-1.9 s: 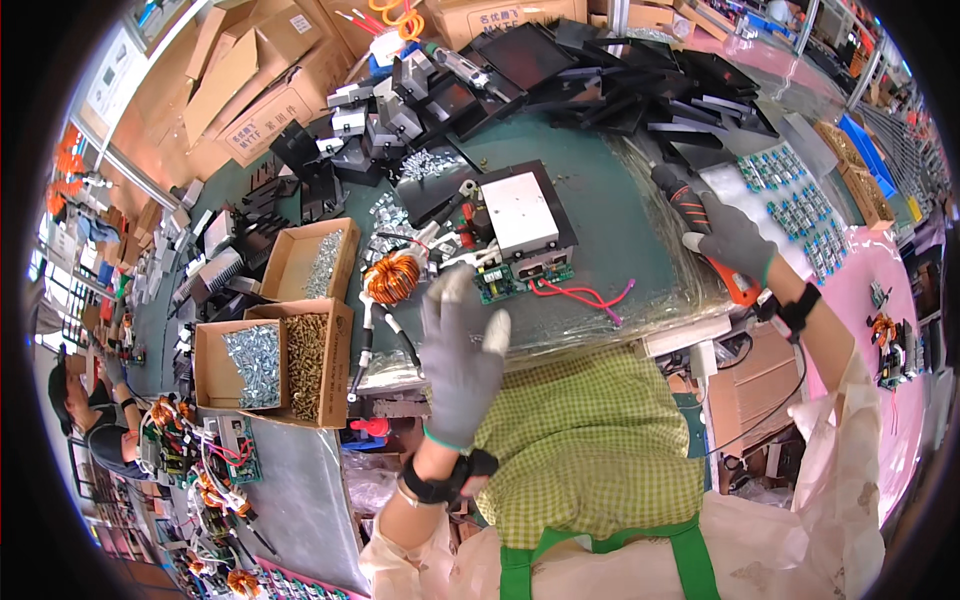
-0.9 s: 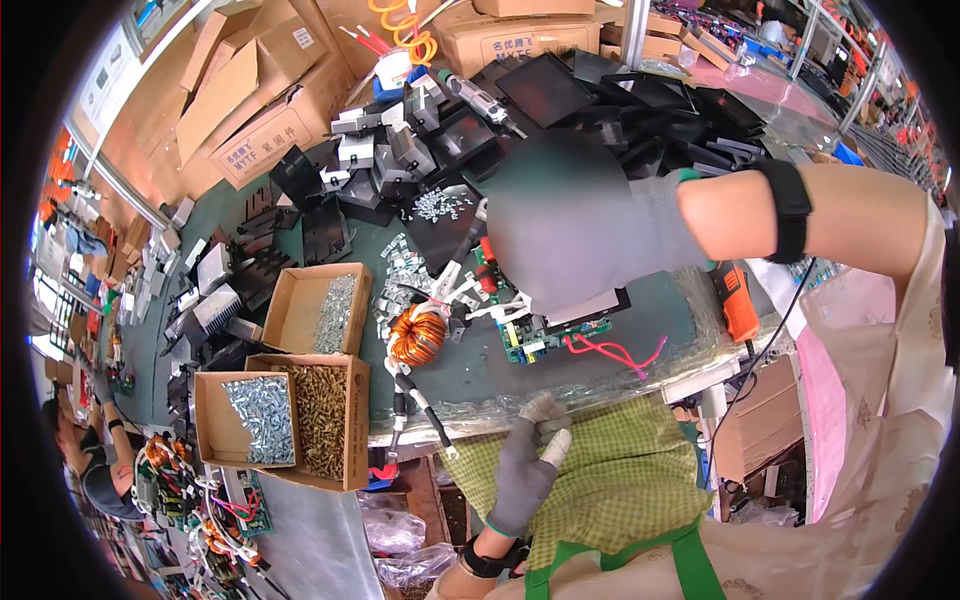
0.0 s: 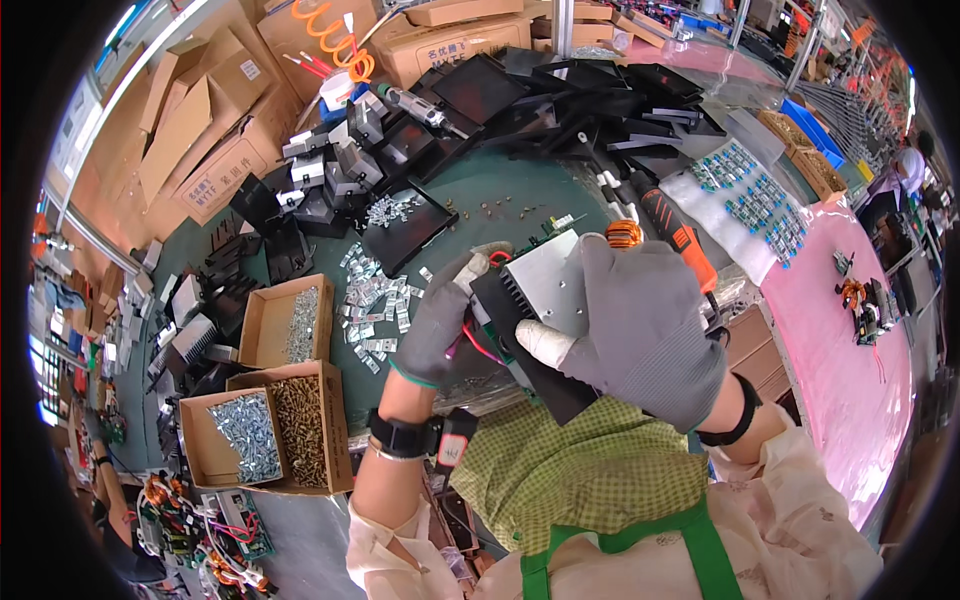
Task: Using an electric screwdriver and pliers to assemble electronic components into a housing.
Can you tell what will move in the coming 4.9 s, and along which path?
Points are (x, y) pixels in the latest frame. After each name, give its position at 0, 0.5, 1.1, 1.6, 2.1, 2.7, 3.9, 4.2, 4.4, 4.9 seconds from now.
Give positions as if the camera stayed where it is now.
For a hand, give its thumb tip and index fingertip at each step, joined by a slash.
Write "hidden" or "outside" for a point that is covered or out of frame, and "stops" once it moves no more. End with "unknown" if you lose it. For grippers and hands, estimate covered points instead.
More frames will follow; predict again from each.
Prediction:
circuit assembly with heatsink and copper coil: (552, 300) (513, 293) stops
small green circuit board: (842, 262) (842, 262) (842, 262) (842, 262) (842, 262) (842, 262) (818, 267) (801, 272) (817, 270) (678, 241)
left hand: (495, 261)/(514, 250) (465, 252)/(485, 259) (454, 318)/(430, 287) (376, 359)/(351, 328) (424, 259)/(410, 241) (426, 285)/(417, 279) (428, 303)/(409, 288) (425, 285)/(410, 270) (399, 295)/(391, 281) (537, 315)/(472, 239)
right hand: (535, 343)/(592, 250) (540, 336)/(480, 243) (531, 328)/(495, 243) (531, 327)/(487, 241) (733, 218)/(759, 178) (828, 265)/(837, 257) (817, 283)/(821, 283) (799, 286)/(807, 289) (822, 270)/(816, 279) (712, 178)/(689, 199)

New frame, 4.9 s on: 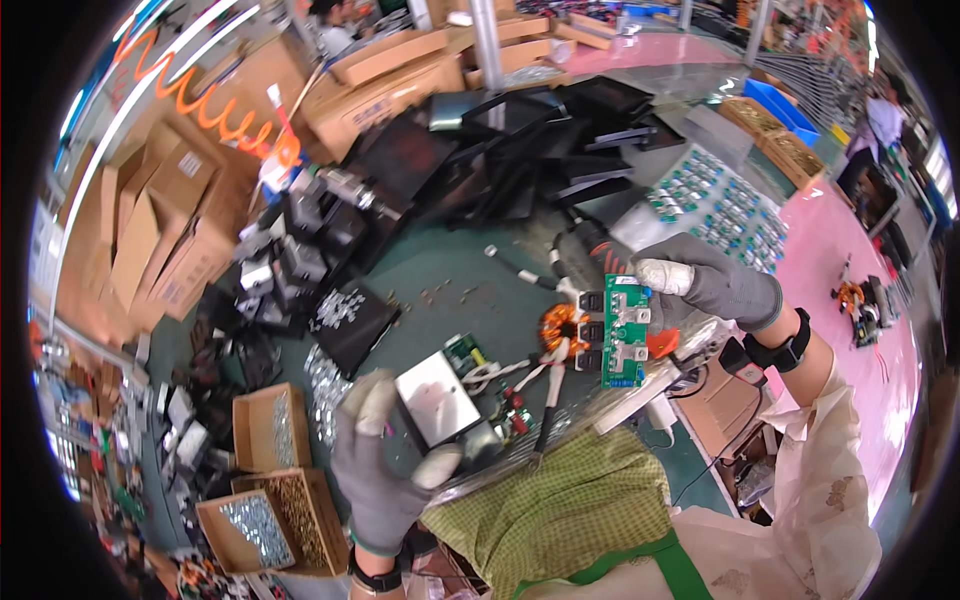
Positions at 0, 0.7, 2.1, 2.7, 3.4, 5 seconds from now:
small green circuit board: (618, 330) (432, 419) (462, 317) (457, 331) (439, 375) (417, 412)
left hand: (463, 448)/(388, 385) (463, 469)/(383, 406) (418, 469)/(355, 418) (398, 460)/(354, 430) (376, 415)/(349, 372) (457, 462)/(406, 429)
right hand: (648, 266)/(628, 282) (470, 460)/(450, 426) (540, 309)/(534, 288) (511, 338)/(498, 314) (504, 321)/(489, 319) (415, 380)/(411, 372)

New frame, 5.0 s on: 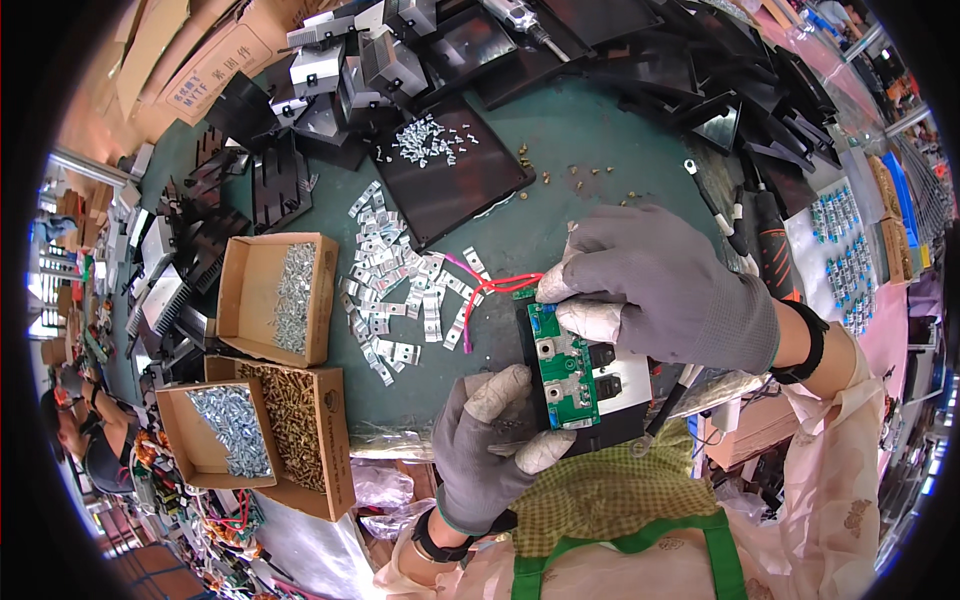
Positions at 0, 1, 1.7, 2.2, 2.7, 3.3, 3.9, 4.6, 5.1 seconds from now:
orange and black electric screwdriver: (770, 252) (770, 252) (778, 280) (774, 291) (860, 327) (853, 332) (702, 565) (818, 461) (932, 406)
left hand: (575, 435)/(519, 371) (491, 463)/(414, 399) (292, 442)/(276, 412) (293, 317)/(284, 286) (425, 208)/(420, 179) (509, 207)/(525, 194) outside/(590, 585) (717, 560)/(738, 488) (551, 544)/(548, 510)
right hand: (575, 310)/(567, 293) (686, 244)/(657, 176) (803, 254)/(798, 224) (764, 253)/(783, 216) (883, 308)/(855, 259) (883, 315)/(867, 247) outside/(600, 508) (840, 507)/(832, 365) unknown

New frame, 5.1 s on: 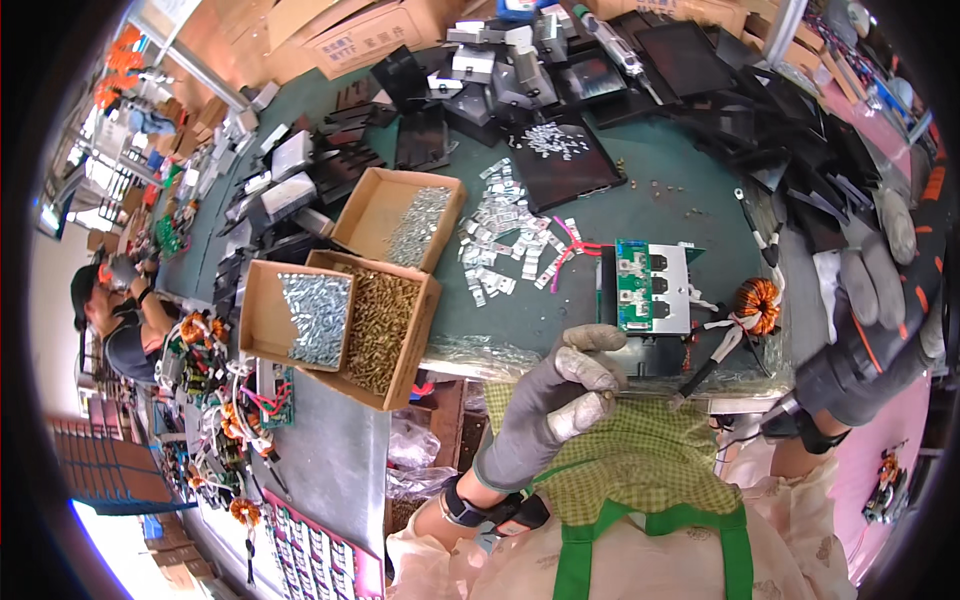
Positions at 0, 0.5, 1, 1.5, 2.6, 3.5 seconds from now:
orange and black electric screwdriver: (900, 300) (820, 339) (815, 355) (830, 229) (780, 191) (729, 158)
brass screw: hidden (595, 393) (602, 383) (604, 306) (629, 244) hidden
left hand: (601, 411)/(603, 386) (588, 399)/(594, 383) (586, 396)/(607, 381) (605, 347)/(588, 318) (650, 340)/(635, 233) (650, 340)/(635, 240)

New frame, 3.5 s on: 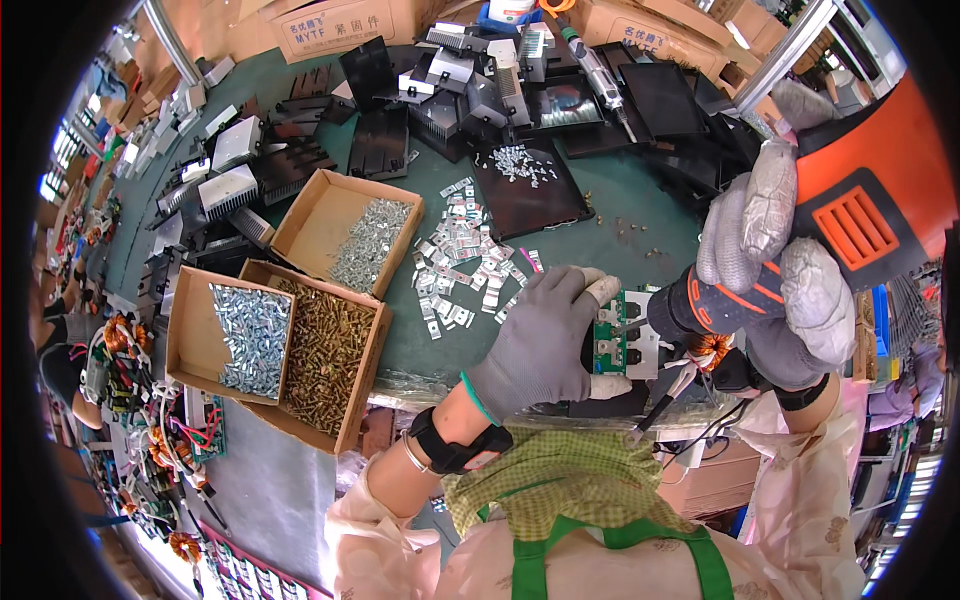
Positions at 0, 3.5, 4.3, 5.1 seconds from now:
orange and black electric screwdriver: (780, 255) (843, 367) (807, 393) (814, 375)
brass screw: hidden hidden (571, 384) (657, 369)
left hand: (620, 382)/(613, 284) (329, 379)/(350, 360) (553, 390)/(574, 371) (445, 325)/(445, 305)
right hand: (797, 292)/(767, 218) (912, 358)/(893, 338) (887, 442)/(923, 312) (884, 412)/(875, 354)

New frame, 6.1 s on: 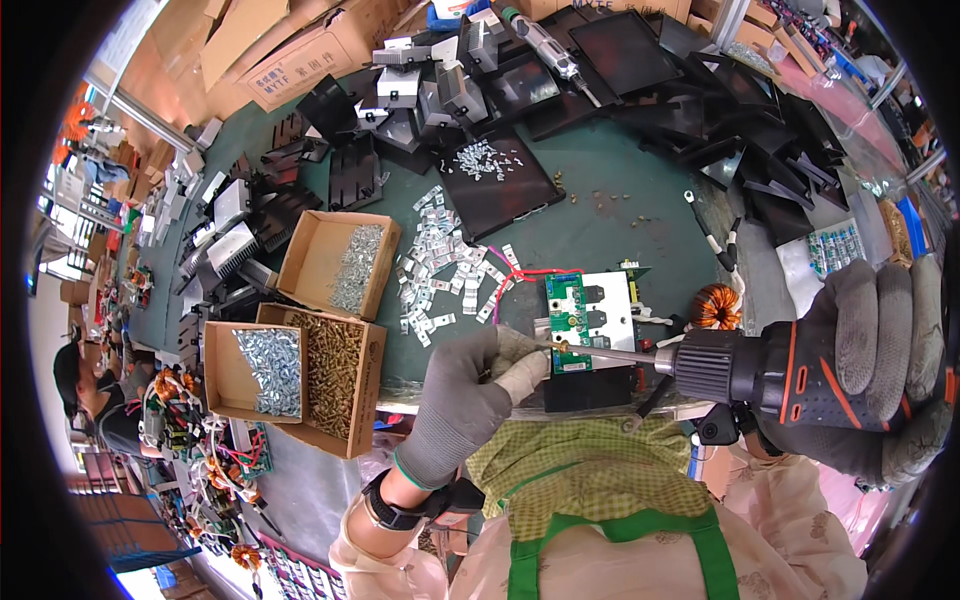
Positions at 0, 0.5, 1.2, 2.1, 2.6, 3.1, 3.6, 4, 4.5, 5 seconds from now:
orange and black electric screwdriver: (810, 375) (805, 350) (752, 266) (679, 212) (682, 198) (819, 241) (814, 287) (822, 309) (826, 347) (826, 361)
brass screw: (559, 346) (601, 315) (590, 303) hidden hidden hidden hidden hidden hidden hidden
small metal clamp plate: (546, 346) (595, 326) (598, 318) (604, 322) (601, 322) (597, 319) stops
left hand: (543, 362)/(537, 361) (591, 350)/(577, 347) (604, 347)/(593, 282) (610, 346)/(594, 295) (587, 348)/(583, 312) (494, 258)/(584, 283) (504, 293)/(584, 301) (516, 324)/(571, 323) (514, 306)/(566, 350) (581, 341)/(578, 320)
right hand: (922, 418)/(931, 277) (900, 398)/(890, 286) (844, 368)/(833, 157) (722, 215)/(666, 159) (729, 185)/(642, 155) unknown

